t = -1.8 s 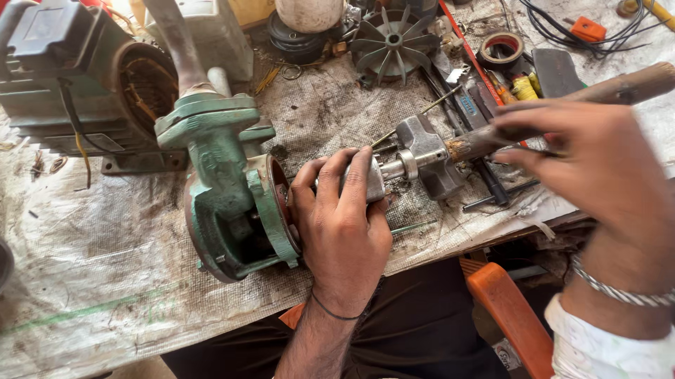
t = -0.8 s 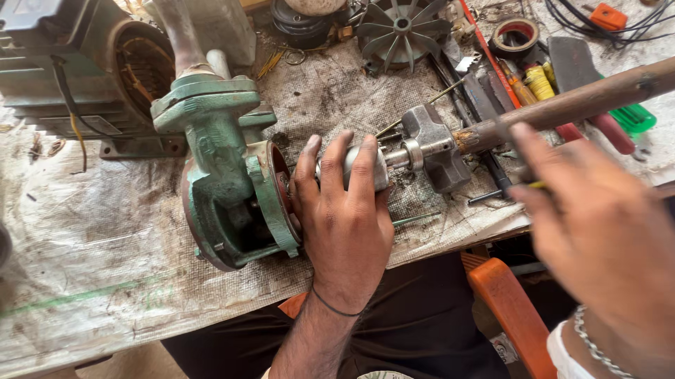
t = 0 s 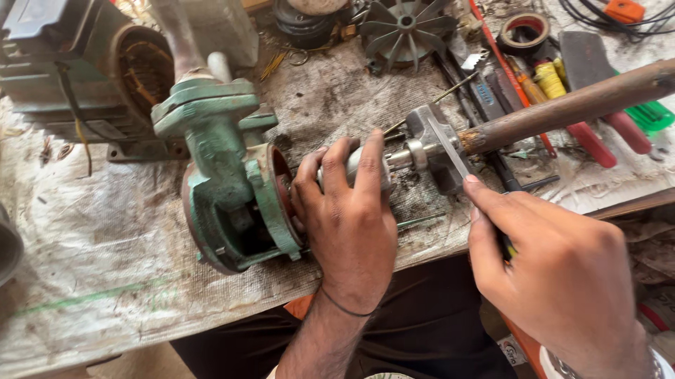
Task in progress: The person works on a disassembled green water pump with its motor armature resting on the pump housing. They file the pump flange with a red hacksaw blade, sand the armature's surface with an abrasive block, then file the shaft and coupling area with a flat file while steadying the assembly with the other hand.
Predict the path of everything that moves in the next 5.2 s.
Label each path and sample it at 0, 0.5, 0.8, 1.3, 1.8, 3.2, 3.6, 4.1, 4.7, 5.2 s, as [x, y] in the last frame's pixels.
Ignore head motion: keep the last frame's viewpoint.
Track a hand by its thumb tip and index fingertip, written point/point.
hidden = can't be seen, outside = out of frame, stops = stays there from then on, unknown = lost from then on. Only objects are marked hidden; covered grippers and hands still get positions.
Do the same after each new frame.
flat file with black handle: [466, 177] [442, 157] [436, 158] [434, 158] [438, 162] [440, 160] [444, 165] [445, 178] [434, 159] [440, 168]
left hand: [376, 175]/[377, 133] [375, 178]/[372, 133] [375, 183]/[373, 133] [376, 181]/[376, 144] [394, 193]/[369, 134] [397, 186]/[374, 138] [396, 184]/[374, 138] [397, 181]/[369, 134] [393, 177]/[371, 133] [388, 176]/[373, 125]
right hand: [482, 229]/[472, 198] [450, 202]/[444, 167] [443, 205]/[437, 172] [447, 213]/[444, 179] [453, 221]/[448, 188] [449, 204]/[444, 176] [454, 209]/[448, 181] [452, 217]/[446, 184] [437, 203]/[435, 169] [448, 211]/[444, 183]

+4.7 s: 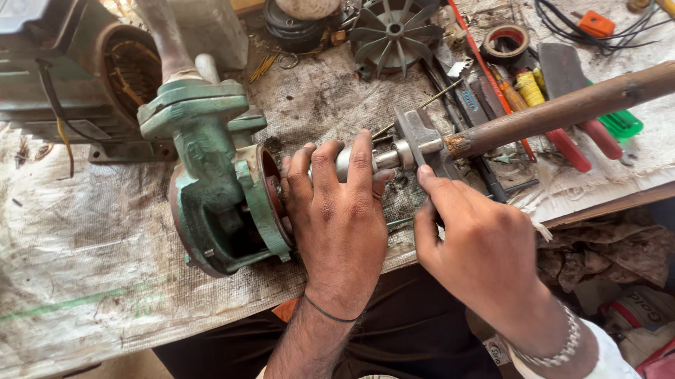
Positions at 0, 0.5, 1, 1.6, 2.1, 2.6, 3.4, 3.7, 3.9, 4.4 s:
flat file with black handle: [421, 161] [427, 171] [427, 166] [488, 171] [396, 200] [406, 168] [398, 156] [413, 205] [400, 193] [385, 160]
motor armature with steel shaft: [351, 164] [355, 169] [346, 170] [339, 174] [340, 171] [342, 173] [347, 174] [345, 172] [342, 173] [340, 177]
left hand: [381, 179]/[359, 135] [376, 179]/[361, 128] [390, 183]/[360, 130] [380, 186]/[366, 131] [382, 186]/[368, 136] [384, 180]/[368, 133] [388, 181]/[377, 136] stops
right hand: [424, 204]/[422, 171] [434, 213]/[430, 185] [436, 207]/[432, 181] [496, 181]/[496, 139] [469, 212]/[418, 189] [480, 163]/[424, 151] [477, 182]/[420, 157] [484, 212]/[436, 203] [443, 188]/[420, 189] [414, 156]/[399, 158]

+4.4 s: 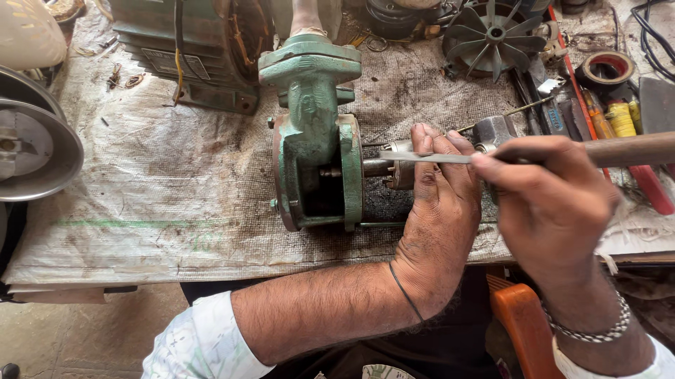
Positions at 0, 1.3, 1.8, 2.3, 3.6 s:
flat file with black handle: [462, 159] [453, 171] [473, 194] [465, 144] [579, 157]
right hand: [492, 160]/[480, 159] [495, 164]/[474, 167] [534, 208]/[495, 190] [518, 151]/[486, 147] [588, 181]/[587, 160]

